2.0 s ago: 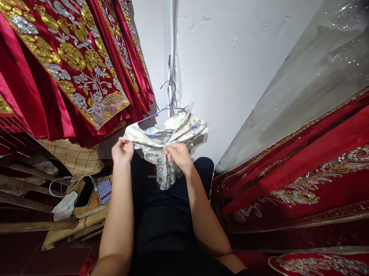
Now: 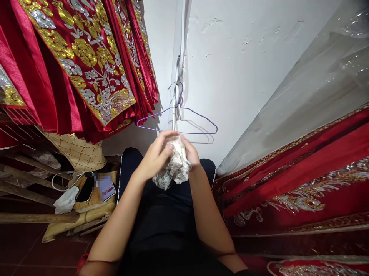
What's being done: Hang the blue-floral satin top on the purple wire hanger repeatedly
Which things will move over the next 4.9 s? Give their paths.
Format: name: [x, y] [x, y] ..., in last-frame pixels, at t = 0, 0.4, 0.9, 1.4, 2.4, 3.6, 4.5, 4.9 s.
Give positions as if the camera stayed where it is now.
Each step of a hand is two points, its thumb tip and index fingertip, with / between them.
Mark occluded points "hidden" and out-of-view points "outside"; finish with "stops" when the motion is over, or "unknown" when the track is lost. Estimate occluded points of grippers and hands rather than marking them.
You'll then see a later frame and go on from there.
blue-floral satin top: [174, 163] [182, 166] [174, 157] [162, 158] [172, 156] [177, 150] [146, 170] [172, 146]
purple wire hanger: [178, 120] [178, 120] [178, 120] [178, 120] [192, 122] [180, 119] [151, 150] [167, 112]
left hand: [175, 145]/[180, 134] [163, 163]/[161, 173] [158, 162]/[153, 161] [138, 151]/[135, 150] [152, 123]/[159, 119] [145, 117]/[144, 121] [158, 135]/[163, 131] [154, 111]/[154, 100]
right hand: [178, 136]/[167, 144] [186, 145]/[185, 145] [192, 128]/[190, 121] [187, 142]/[182, 140] [200, 142]/[207, 124] [218, 127]/[204, 131] [189, 142]/[188, 129] [210, 106]/[204, 114]

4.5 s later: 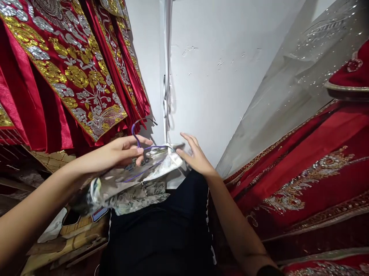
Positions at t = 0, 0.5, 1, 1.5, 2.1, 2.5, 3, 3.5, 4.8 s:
blue-floral satin top: [137, 182] [163, 157] [167, 159] [165, 158] [162, 153] stops
purple wire hanger: [141, 163] [157, 124] [163, 133] stops
left hand: [146, 148]/[152, 143] [144, 124]/[143, 115] [161, 160]/[164, 149] [161, 170]/[163, 172] [162, 170]/[159, 165] [160, 174]/[153, 169] [160, 173]/[158, 168] unknown
right hand: [179, 152]/[176, 140] [195, 117]/[191, 125] [204, 135]/[198, 138] unknown

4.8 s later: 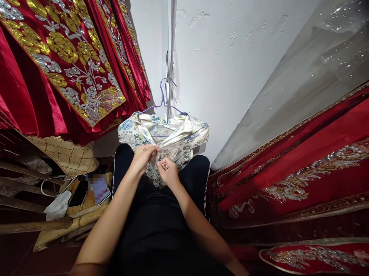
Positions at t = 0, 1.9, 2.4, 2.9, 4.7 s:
blue-floral satin top: [164, 143] [166, 143] [163, 145] [165, 144] [167, 181]
left hand: [160, 144]/[159, 152] [168, 123]/[168, 129] [164, 121]/[163, 128] [167, 135]/[164, 140] [183, 166]/[182, 172]

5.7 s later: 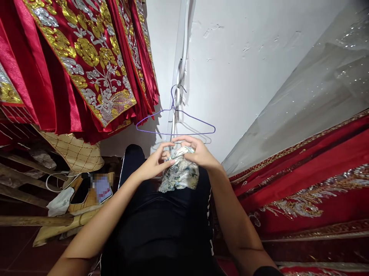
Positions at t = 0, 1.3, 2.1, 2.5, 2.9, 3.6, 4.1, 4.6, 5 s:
blue-floral satin top: [179, 169] [168, 160] [168, 158] [175, 152] [176, 152] [166, 172] [142, 176] [169, 144] [166, 153]
purple wire hanger: [175, 122] [175, 122] [175, 124] [173, 119] [173, 118] [150, 149] [152, 149] [177, 111] [178, 125]
left hand: [173, 163]/[173, 147] [145, 160]/[147, 157] [141, 125]/[151, 118] [142, 116]/[143, 114] [142, 120]/[134, 128] [153, 122]/[155, 127] [180, 134]/[186, 130] [150, 142]/[152, 139] [150, 160]/[148, 155]
right hand: [184, 154]/[175, 139] [187, 130]/[183, 135] [197, 141]/[202, 128] [214, 134]/[213, 137] [214, 127]/[208, 127] [189, 159]/[176, 152] [172, 150]/[178, 127] [195, 132]/[205, 107] [190, 147]/[190, 142]

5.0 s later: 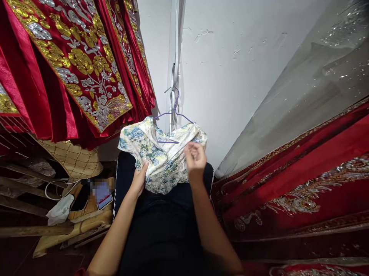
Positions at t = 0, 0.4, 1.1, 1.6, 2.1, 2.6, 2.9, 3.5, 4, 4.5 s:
blue-floral satin top: [164, 155] [164, 154] [164, 155] [167, 150] [171, 150] [169, 151] [169, 150] [170, 153] [171, 150] [182, 156]
left hand: [149, 163]/[147, 158] [153, 166]/[153, 161] [153, 167]/[153, 161] [159, 169]/[151, 160] [168, 168]/[170, 174] [168, 169]/[167, 176] [172, 170]/[170, 177] [170, 117]/[170, 122] [137, 145]/[135, 152] [159, 145]/[161, 149]
right hand: [187, 148]/[187, 144] [167, 161]/[166, 170] [167, 167]/[170, 173] [171, 169]/[170, 173] [172, 168]/[172, 174] [174, 137]/[174, 141] [176, 124]/[173, 127] [176, 132]/[175, 138] [171, 154]/[171, 159] [179, 171]/[181, 176]

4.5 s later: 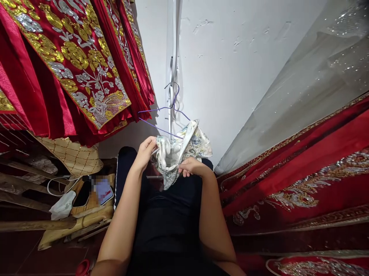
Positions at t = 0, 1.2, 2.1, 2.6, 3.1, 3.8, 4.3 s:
blue-floral satin top: [180, 152] [178, 173] [165, 159] [172, 153] [174, 151] [173, 164] [151, 165]
purple wire hanger: [171, 121] [171, 121] [180, 123] [175, 122] [172, 119] [162, 131] [137, 147]
right hand: [177, 167]/[180, 171] [179, 160]/[181, 159] [177, 140]/[180, 144] [206, 138]/[208, 131] unknown

